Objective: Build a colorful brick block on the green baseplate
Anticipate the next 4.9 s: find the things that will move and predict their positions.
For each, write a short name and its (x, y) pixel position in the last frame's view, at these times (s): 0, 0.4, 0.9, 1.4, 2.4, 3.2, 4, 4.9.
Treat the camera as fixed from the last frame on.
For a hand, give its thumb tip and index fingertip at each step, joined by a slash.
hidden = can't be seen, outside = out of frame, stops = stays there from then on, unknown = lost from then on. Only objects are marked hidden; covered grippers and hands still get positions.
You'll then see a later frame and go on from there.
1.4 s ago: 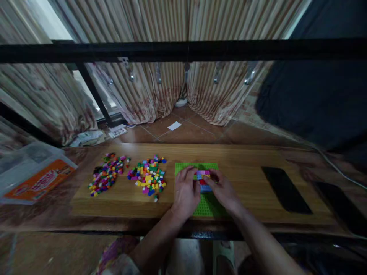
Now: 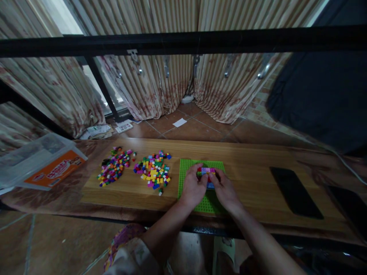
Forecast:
light blue brick: hidden hidden hidden hidden hidden hidden (182, 177) (203, 172)
left hand: (206, 175)/(204, 165) (207, 177)/(204, 166) (192, 172)/(191, 161) (146, 180)/(153, 178) (150, 185)/(155, 181) (143, 171)/(143, 169) (183, 179)/(185, 176) (186, 177)/(185, 176)
right hand: (211, 172)/(210, 169) (211, 174)/(210, 171) (218, 167)/(221, 160) (176, 192)/(170, 190) (172, 195)/(165, 186) (172, 196)/(166, 193) (184, 182)/(180, 171) (202, 176)/(202, 172)

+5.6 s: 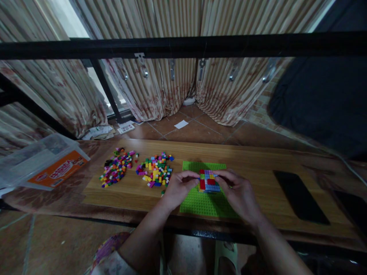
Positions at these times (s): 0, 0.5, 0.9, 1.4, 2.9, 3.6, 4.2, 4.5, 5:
light blue brick: (216, 175) (209, 179) (206, 178) (209, 176) (204, 181) (204, 181) (207, 179) (192, 188) hidden
dark blue brick: (199, 180) (199, 178) (199, 178) hidden (197, 178) (199, 181) (191, 179) (166, 172) (123, 158)
left hand: (201, 182)/(201, 179) (199, 183)/(202, 174) (198, 182)/(203, 175) (201, 180)/(200, 177) (199, 183)/(200, 178) (198, 184)/(204, 181) (190, 183)/(195, 177) (166, 174)/(172, 169) (129, 160)/(128, 156)
right hand: (217, 178)/(210, 174) (211, 180)/(206, 178) (209, 179)/(203, 176) (210, 179)/(207, 177) (205, 182)/(204, 181) (207, 182)/(202, 181) (208, 182)/(206, 179) (193, 192)/(190, 189) (173, 176)/(169, 174)

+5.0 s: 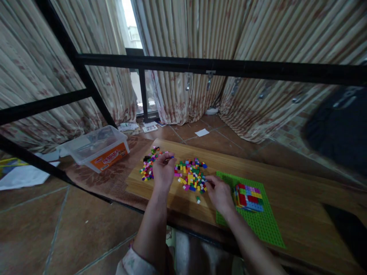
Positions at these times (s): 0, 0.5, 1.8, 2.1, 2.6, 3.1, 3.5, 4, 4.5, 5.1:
dark blue brick: (171, 157) hidden (225, 184) (240, 193) (243, 193) (244, 194) (246, 194) (244, 193) (241, 193) (245, 195)
purple-blue brick: hidden (173, 173) (255, 197) (268, 191) (257, 197) (247, 195) (250, 195) (247, 195) (245, 194) (249, 195)
left hand: (177, 159)/(175, 155) (152, 152)/(149, 150) (225, 186)/(229, 181) (239, 195)/(245, 191) (242, 196)/(248, 194) (243, 196)/(251, 195) (243, 196)/(250, 196) (240, 197)/(248, 195) (240, 196)/(245, 193) (243, 197)/(247, 195)
right hand: (209, 182)/(204, 180) (177, 174)/(175, 173) (262, 198)/(255, 195) (269, 194)/(261, 188) (262, 198)/(257, 194) (251, 198)/(244, 195) (252, 197)/(248, 192) (250, 197)/(245, 193) (248, 196)/(244, 195) (253, 196)/(247, 194)

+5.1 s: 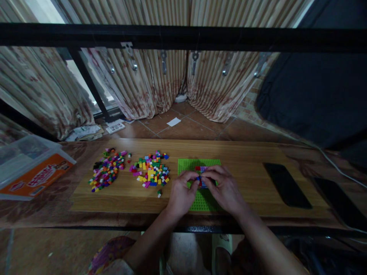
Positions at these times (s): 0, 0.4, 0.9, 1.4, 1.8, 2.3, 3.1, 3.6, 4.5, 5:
left hand: (197, 181)/(201, 178) (198, 181)/(201, 179) (199, 182)/(202, 179) (200, 181)/(202, 179) (200, 181)/(199, 177) (200, 181)/(202, 178) (199, 179)/(201, 179) (195, 180)/(200, 177) (200, 180)/(198, 176) (162, 175)/(166, 174)
right hand: (204, 178)/(200, 178) (204, 181)/(201, 181) (208, 178)/(204, 178) (206, 173)/(208, 168) (207, 173)/(211, 165) (206, 173)/(211, 165) (202, 173)/(212, 164) (201, 173)/(208, 164) (207, 169)/(208, 167) (215, 168)/(214, 166)

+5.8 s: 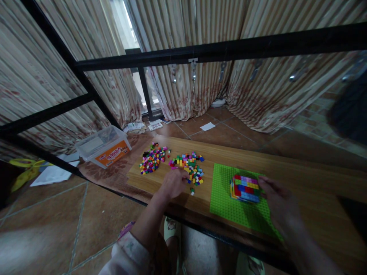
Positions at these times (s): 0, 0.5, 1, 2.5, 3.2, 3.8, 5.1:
small yellow brick: hidden hidden (218, 177) (237, 182) hidden hidden (237, 187)
left hand: (185, 182)/(191, 182) (191, 182)/(196, 181) (220, 184)/(219, 179) (236, 184)/(238, 185) (246, 186)/(235, 182) (248, 187)/(234, 181) (220, 168)/(220, 176)
right hand: (258, 180)/(257, 179) (258, 180)/(256, 178) (258, 179)/(256, 176) (258, 179)/(255, 177) (258, 180)/(254, 177) (256, 179)/(253, 178) (269, 180)/(261, 181)

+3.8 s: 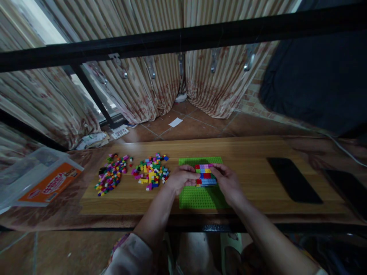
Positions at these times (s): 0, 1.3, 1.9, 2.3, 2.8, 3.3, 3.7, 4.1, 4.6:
yellow brick: hidden hidden hidden hidden (167, 178) (185, 188) (185, 190) (173, 186) hidden
yellow brick: hidden hidden hidden hidden (170, 178) (186, 188) (186, 191) (189, 191) (174, 193)
left hand: (204, 176)/(194, 174) (178, 166)/(180, 173) (136, 186)/(140, 183) (140, 187)/(143, 179) (174, 183)/(167, 178) (189, 192)/(194, 191) (190, 195)/(191, 195) (179, 191)/(177, 187) (145, 184)/(150, 179)
right hand: (210, 167)/(209, 166) (219, 164)/(216, 166) (217, 163)/(216, 161) (215, 163)/(215, 162) (184, 185)/(181, 180) (186, 187)/(186, 182) (186, 190)/(187, 184) (189, 192)/(191, 184) (174, 194)/(170, 194)

